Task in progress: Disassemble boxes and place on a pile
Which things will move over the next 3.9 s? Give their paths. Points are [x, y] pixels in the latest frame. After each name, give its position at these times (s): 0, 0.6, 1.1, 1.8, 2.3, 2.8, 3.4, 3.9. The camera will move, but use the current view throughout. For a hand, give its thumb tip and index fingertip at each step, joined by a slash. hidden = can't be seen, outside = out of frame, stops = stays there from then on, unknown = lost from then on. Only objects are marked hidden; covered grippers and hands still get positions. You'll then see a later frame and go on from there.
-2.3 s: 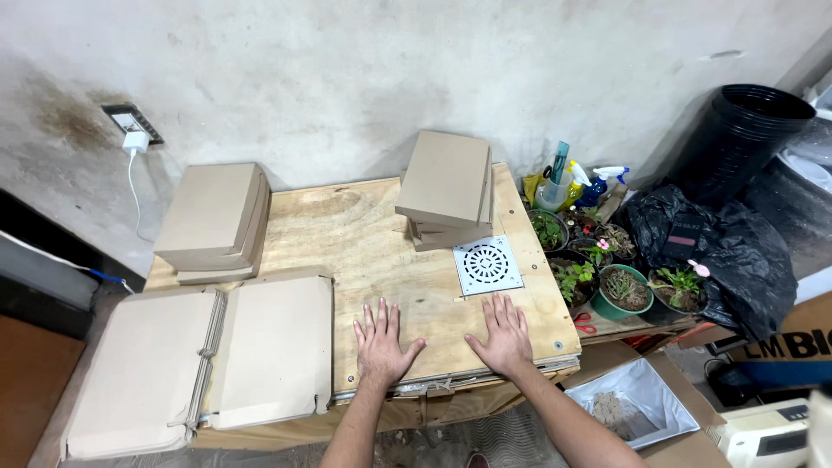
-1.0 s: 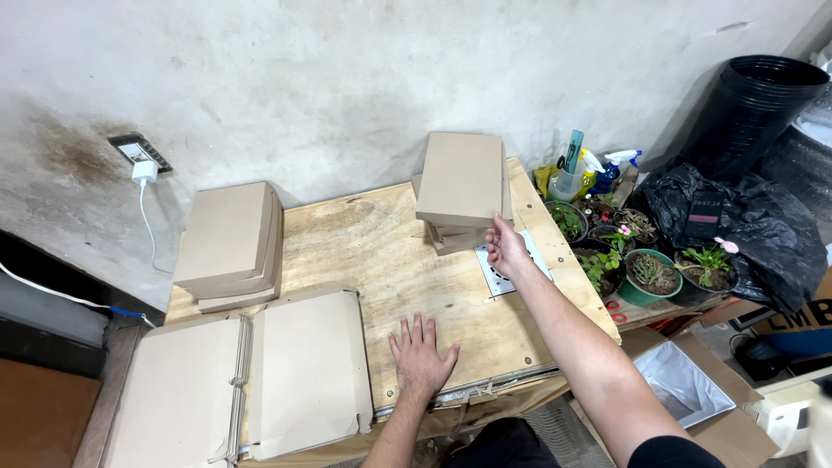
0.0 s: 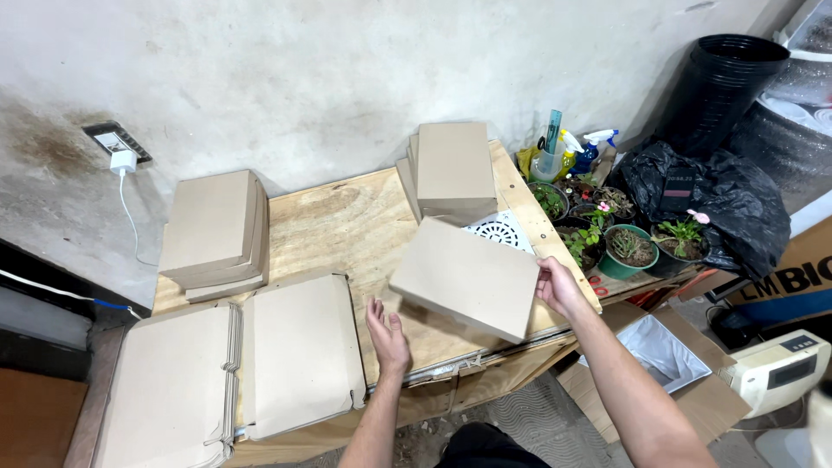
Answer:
brown cardboard box lid: [465, 278] [463, 302] [461, 305] [459, 305] [449, 302] [424, 259] [398, 203] [398, 203]
brown cardboard box base tray: hidden hidden hidden hidden hidden [453, 318] [441, 296] [447, 300]
left hand: [395, 311]/[373, 296] [422, 316]/[400, 299] [421, 317]/[396, 299] [403, 304]/[398, 296] [389, 297]/[386, 293] [362, 274]/[365, 272] [342, 227]/[336, 227] [387, 276]/[388, 262]
right hand: [538, 257]/[531, 264] [505, 279]/[518, 268] [504, 280]/[514, 274] [524, 271]/[511, 271] [506, 301]/[504, 282] [500, 300]/[496, 284] stops

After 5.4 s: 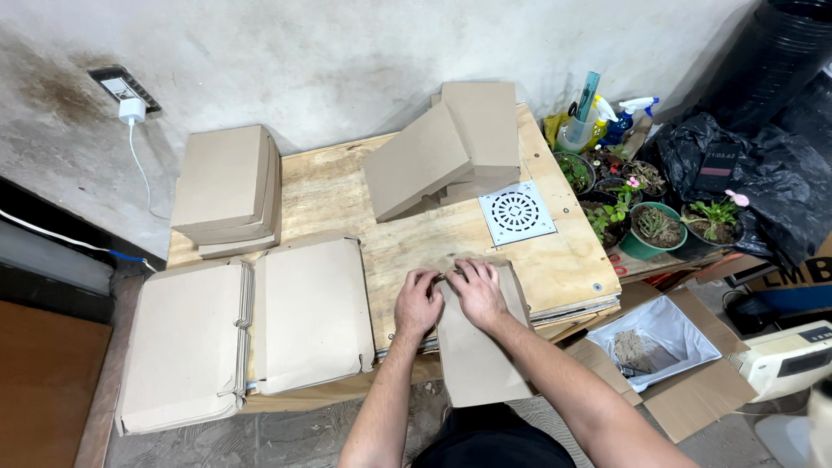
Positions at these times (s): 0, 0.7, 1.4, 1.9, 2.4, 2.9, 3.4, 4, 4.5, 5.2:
brown cardboard box base tray: [484, 333] [483, 331] [509, 297] [508, 296] [511, 295] [507, 296] [513, 306] [491, 325] [500, 324] [498, 323]
right hand: [457, 282]/[448, 275] [458, 283]/[449, 270] [451, 301]/[445, 295] [452, 289]/[446, 272] [455, 291]/[447, 274] [461, 284]/[457, 264] [480, 270]/[476, 265] [443, 303]/[443, 283] [445, 293]/[444, 271] [459, 279]/[473, 255]

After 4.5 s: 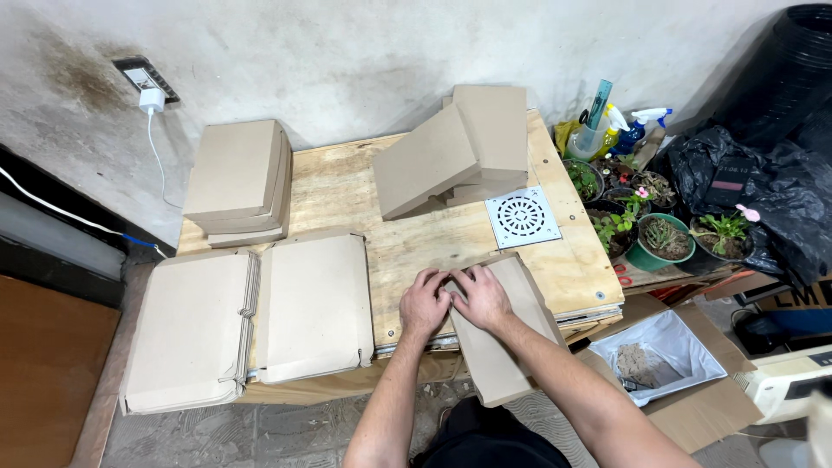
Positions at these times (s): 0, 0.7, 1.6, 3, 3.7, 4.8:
brown cardboard box base tray: [506, 328] [504, 327] [514, 299] [492, 294] [489, 328] [493, 231]
left hand: [443, 290]/[448, 274] [443, 290]/[436, 279] [437, 281]/[440, 271] [419, 270]/[421, 271] [471, 245]/[473, 241] [449, 251]/[452, 244]
right hand: [453, 295]/[452, 273] [467, 281]/[482, 258] [450, 293]/[451, 270] [554, 259]/[553, 258] [492, 251]/[484, 250] [541, 233]/[529, 223]

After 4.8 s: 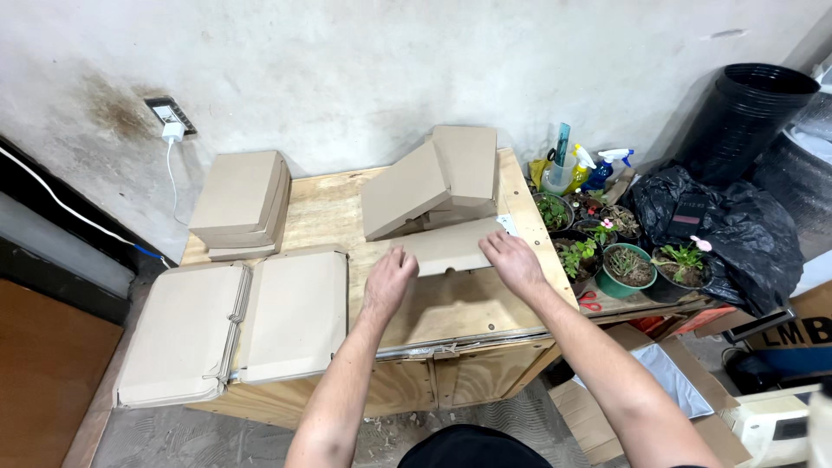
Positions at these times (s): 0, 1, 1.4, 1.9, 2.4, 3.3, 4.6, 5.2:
brown cardboard box base tray: [449, 247] [443, 304] [446, 306] [446, 301] [441, 300] [449, 300] [360, 307] [287, 299]
left hand: [408, 263]/[410, 257] [394, 346]/[409, 327] [411, 327]/[416, 321] [413, 307]/[433, 288] [403, 312]/[436, 278] [422, 337]/[422, 307] [306, 329]/[310, 322] [245, 332]/[237, 329]
right hand: [494, 250]/[483, 242] [495, 331]/[481, 321] [491, 330]/[479, 317] [492, 327]/[454, 284] [489, 321]/[440, 279] [488, 284]/[512, 267] [415, 277]/[431, 254] [321, 315]/[333, 300]

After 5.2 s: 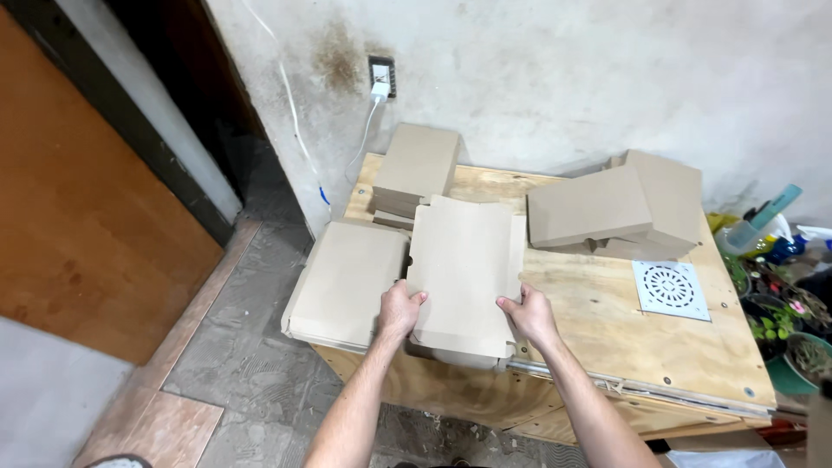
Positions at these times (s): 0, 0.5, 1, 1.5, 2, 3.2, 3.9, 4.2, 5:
brown cardboard box lid: [589, 207] [589, 207] [589, 207] [589, 207] [589, 207] [589, 207] [589, 207] [589, 207] [626, 245]
brown cardboard box base tray: [464, 276] [374, 272] [338, 275] [343, 278] [343, 276] [350, 275] stops
left hand: [426, 295]/[412, 289] [334, 282]/[322, 280] [301, 282]/[288, 284] [321, 271]/[308, 265] [327, 266]/[307, 268] [514, 330]/[517, 326] [597, 299]/[598, 299] [589, 237]/[584, 248] [581, 229]/[570, 233]
right hand: [496, 302]/[505, 291] [408, 291]/[423, 290] [358, 294]/[386, 298] [353, 279]/[383, 284] [346, 270]/[380, 287] [515, 341]/[515, 324] [607, 341]/[602, 331] [647, 324]/[639, 321] [722, 270]/[706, 271]

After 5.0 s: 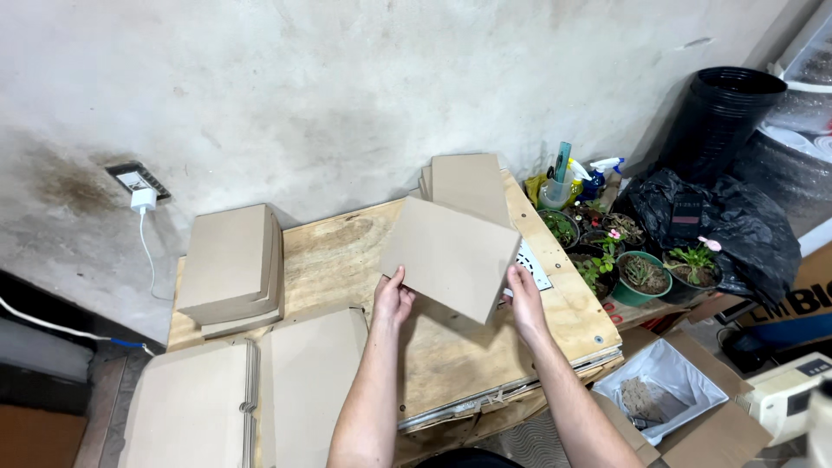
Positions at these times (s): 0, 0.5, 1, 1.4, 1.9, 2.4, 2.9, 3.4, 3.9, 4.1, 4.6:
brown cardboard box lid: [449, 257] [453, 285] [462, 328] [449, 360] [461, 359] [459, 374] [466, 374] [468, 334] [479, 363] [488, 369] [500, 373]
left hand: [400, 263]/[396, 268] [361, 277]/[378, 273] [391, 295]/[405, 297] [422, 312]/[417, 298] [416, 273]/[425, 271] [429, 279]/[429, 279] [422, 280]/[426, 281] [394, 290]/[396, 286] [446, 286]/[448, 284] [457, 297]/[450, 295] [455, 291]/[449, 299]
right hand: [510, 266]/[507, 265] [519, 287]/[515, 276] [534, 289]/[525, 275] [499, 307]/[491, 283] [477, 288]/[462, 272] [465, 300]/[443, 287] [461, 294]/[447, 287] [491, 273]/[491, 248] [475, 297]/[460, 290] [476, 300]/[462, 296] [477, 302]/[463, 299]

